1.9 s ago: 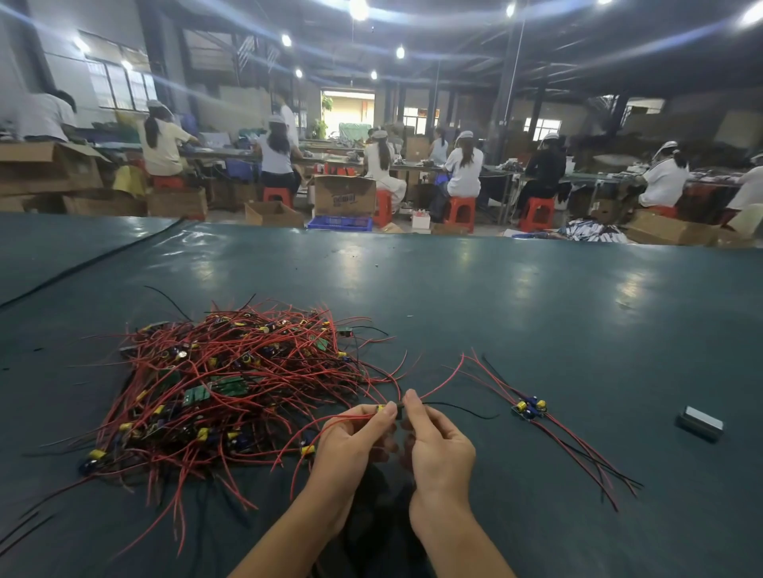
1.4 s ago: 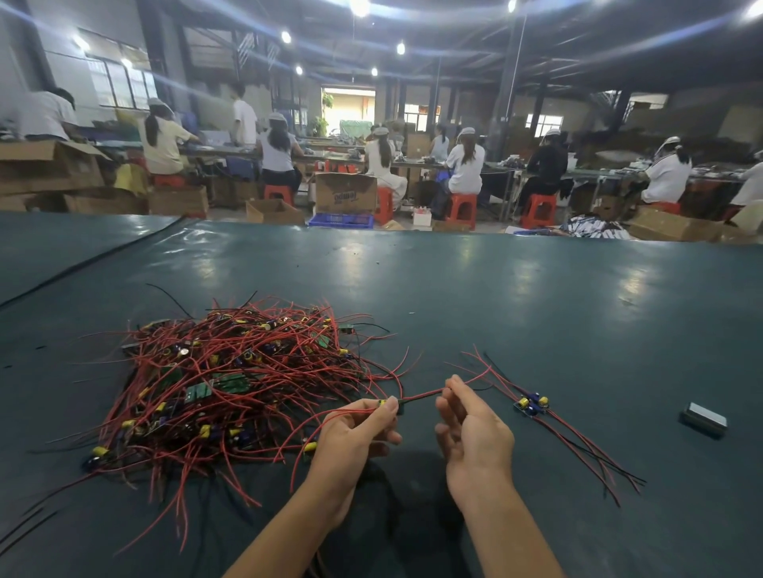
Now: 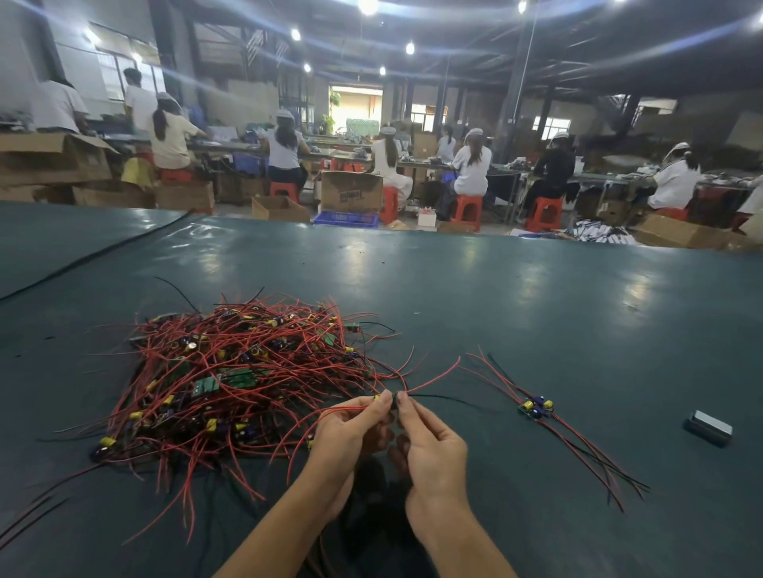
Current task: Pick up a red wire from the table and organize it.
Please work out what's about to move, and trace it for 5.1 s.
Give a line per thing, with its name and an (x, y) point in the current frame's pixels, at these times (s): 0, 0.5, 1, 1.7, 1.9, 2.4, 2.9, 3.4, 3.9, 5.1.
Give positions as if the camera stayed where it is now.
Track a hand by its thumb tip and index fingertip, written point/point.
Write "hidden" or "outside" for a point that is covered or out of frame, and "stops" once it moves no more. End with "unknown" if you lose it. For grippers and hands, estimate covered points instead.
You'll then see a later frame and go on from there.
small circuit board with red and black wires: (390, 399) (401, 405) (407, 411) (389, 392) (378, 372) (391, 310) (431, 424) (460, 389) (420, 395) (406, 404)
left hand: (393, 396)/(399, 407) (408, 401)/(407, 413) (417, 409)/(413, 426) (395, 389)/(394, 400) (388, 367)/(394, 380) (396, 288)/(396, 319) (454, 409)/(433, 438) (401, 386)/(402, 416) (427, 393)/(435, 403) (419, 401)/(424, 424)
right hand: (390, 397)/(386, 396) (403, 392)/(399, 397) (470, 379)/(476, 390) (483, 386)/(477, 389) (484, 386)/(473, 391) (412, 405)/(407, 424) (432, 384)/(430, 399) (479, 375)/(470, 378) (434, 385)/(424, 390) (415, 393)/(412, 399)

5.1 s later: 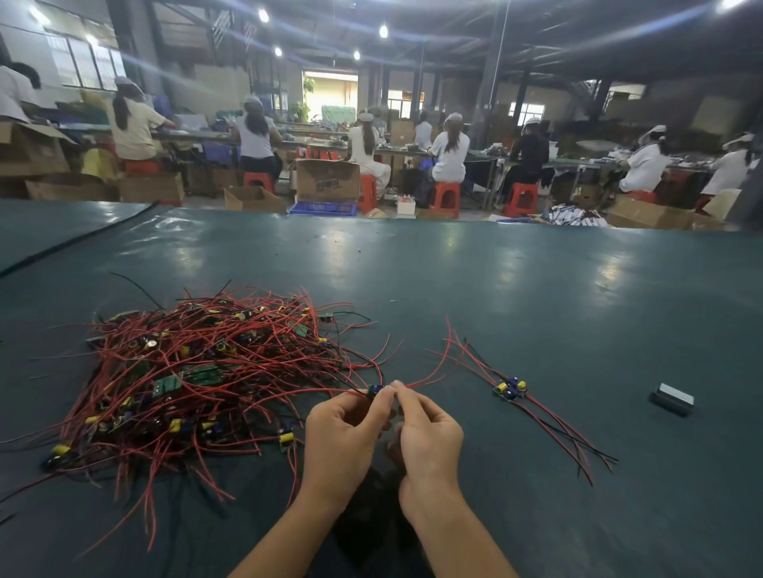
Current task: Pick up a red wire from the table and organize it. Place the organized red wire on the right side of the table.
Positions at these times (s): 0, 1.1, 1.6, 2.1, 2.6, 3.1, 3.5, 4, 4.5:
small circuit board with red and black wires: (378, 392) (376, 387) (373, 383) (361, 386) (382, 391) (376, 384) (391, 385) (545, 325) (505, 387)
left hand: (390, 388)/(396, 411) (377, 382)/(389, 405) (384, 386)/(389, 393) (378, 387)/(382, 386) (394, 395)/(395, 396) (387, 391)/(386, 387) (405, 404)/(393, 365) (397, 423)/(400, 385) (398, 423)/(402, 396)
right hand: (387, 380)/(383, 387) (470, 375)/(459, 373) (469, 361)/(454, 368) (375, 373)/(368, 378) (448, 361)/(454, 372) (462, 348)/(447, 365) (394, 364)/(380, 375) (528, 310)/(524, 312) (503, 366)/(508, 370)

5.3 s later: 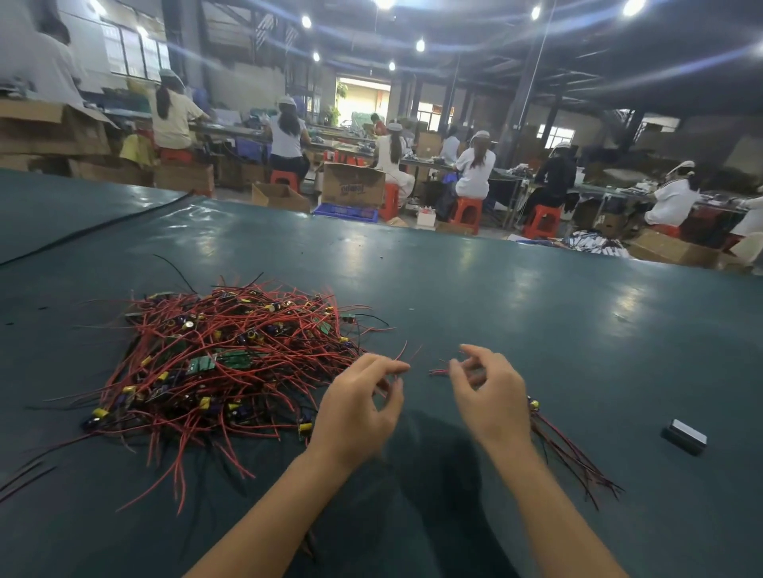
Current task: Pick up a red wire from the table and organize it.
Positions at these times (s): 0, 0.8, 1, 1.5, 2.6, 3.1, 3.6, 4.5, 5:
small circuit board with red and black wires: hidden (255, 330) (284, 276) (395, 415) (391, 396) stops
left hand: (399, 380)/(407, 368) (261, 322)/(264, 321) (302, 261)/(304, 259) (417, 392)/(405, 371) (396, 386)/(397, 400) (406, 393)/(404, 413) (402, 394)/(405, 411) (401, 394)/(399, 416) (399, 390)/(402, 408)
right hand: (453, 359)/(458, 346) (424, 391)/(421, 375) (422, 385)/(420, 373) (417, 378)/(402, 385) (394, 387)/(386, 387) (400, 388)/(396, 394) (446, 381)/(450, 389) (453, 371)/(434, 385) (407, 383)/(405, 392)

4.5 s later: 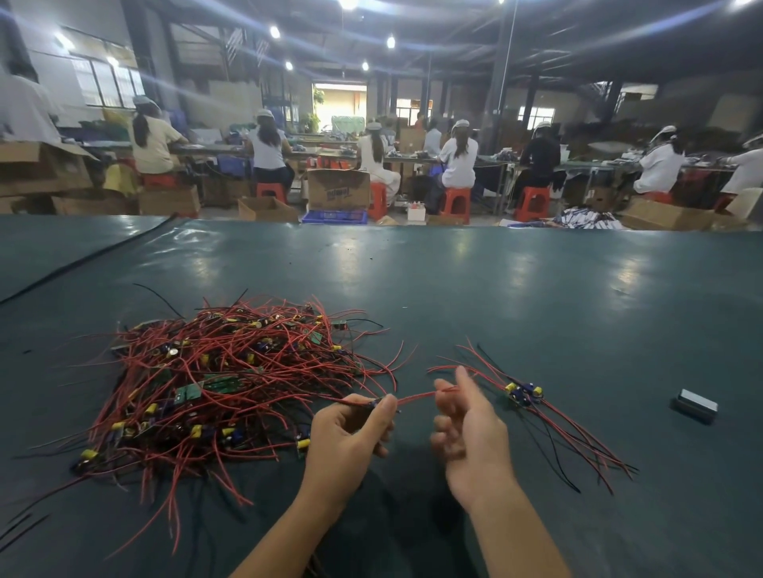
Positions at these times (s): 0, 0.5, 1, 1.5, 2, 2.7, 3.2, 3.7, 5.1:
small circuit board with red and black wires: (379, 404) (383, 404) (389, 407) (365, 386) (364, 436) (420, 367) (367, 380) (370, 391) (365, 389)
left hand: (394, 399)/(396, 422) (392, 395)/(398, 414) (395, 400)/(397, 426) (375, 383)/(375, 389) (388, 420)/(377, 445) (425, 419)/(420, 400) (376, 385)/(387, 394) (386, 384)/(393, 397) (380, 378)/(383, 395)
right hand: (447, 368)/(431, 386) (401, 387)/(400, 397) (481, 377)/(472, 376) (473, 381)/(459, 390) (386, 380)/(368, 409) (452, 362)/(436, 360) (394, 379)/(378, 390) (387, 387)/(375, 389) (382, 380)/(376, 391)

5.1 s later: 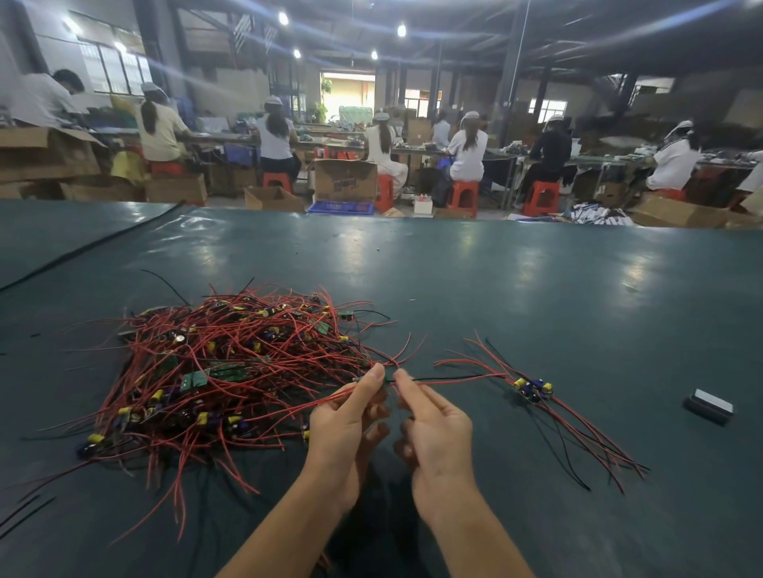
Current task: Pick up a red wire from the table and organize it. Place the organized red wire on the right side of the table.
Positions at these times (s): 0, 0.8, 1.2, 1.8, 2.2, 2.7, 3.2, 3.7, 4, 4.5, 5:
small circuit board with red and black wires: (376, 380) (384, 383) (392, 392) (519, 344) (517, 358) (514, 375) stops
small circuit board with red and black wires: (305, 433) (305, 433) (305, 433) (305, 433) (305, 433) (305, 433) (316, 437) (412, 393) (411, 385) (384, 377) (382, 386)
left hand: (390, 370)/(392, 387) (393, 372)/(388, 382) (400, 380)/(400, 390) (387, 386)/(396, 386) (316, 352)/(339, 336) (234, 383)/(251, 352) (265, 360)/(281, 342) (330, 386)/(348, 384) (421, 445)/(414, 401) (372, 372)/(386, 390) (367, 377)/(389, 393)
right hand: (391, 372)/(385, 382) (485, 368)/(475, 364) (409, 394)/(411, 347) (514, 344)/(518, 334) (474, 374)/(483, 347) (415, 403)/(422, 368) (275, 471)/(284, 422) (401, 386)/(409, 363) (417, 380)/(447, 365) (400, 381)/(416, 383) (390, 383)/(384, 382)

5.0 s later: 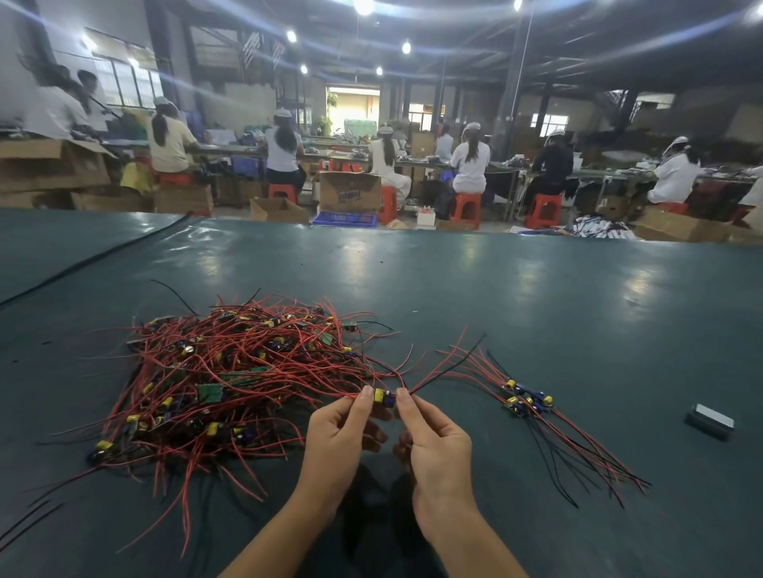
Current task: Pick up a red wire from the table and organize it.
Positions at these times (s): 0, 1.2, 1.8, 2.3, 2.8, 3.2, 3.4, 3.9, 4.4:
small circuit board with red and black wires: (384, 397) (378, 403) (378, 405) (375, 405) (373, 401) (376, 403) (368, 392) (405, 454) (396, 398)
left hand: (369, 388)/(391, 404) (393, 397)/(397, 419) (394, 400)/(397, 425) (398, 402)/(396, 424) (387, 398)/(387, 417) (393, 400)/(392, 422) (395, 395)/(387, 406) (409, 427)/(409, 477) (393, 405)/(411, 417)
right hand: (392, 395)/(386, 393) (437, 383)/(441, 394) (474, 378)/(469, 385) (384, 393)/(378, 401) (438, 379)/(432, 381) (473, 378)/(459, 376) (525, 356)/(461, 352) (370, 404)/(341, 433) (434, 370)/(414, 374)

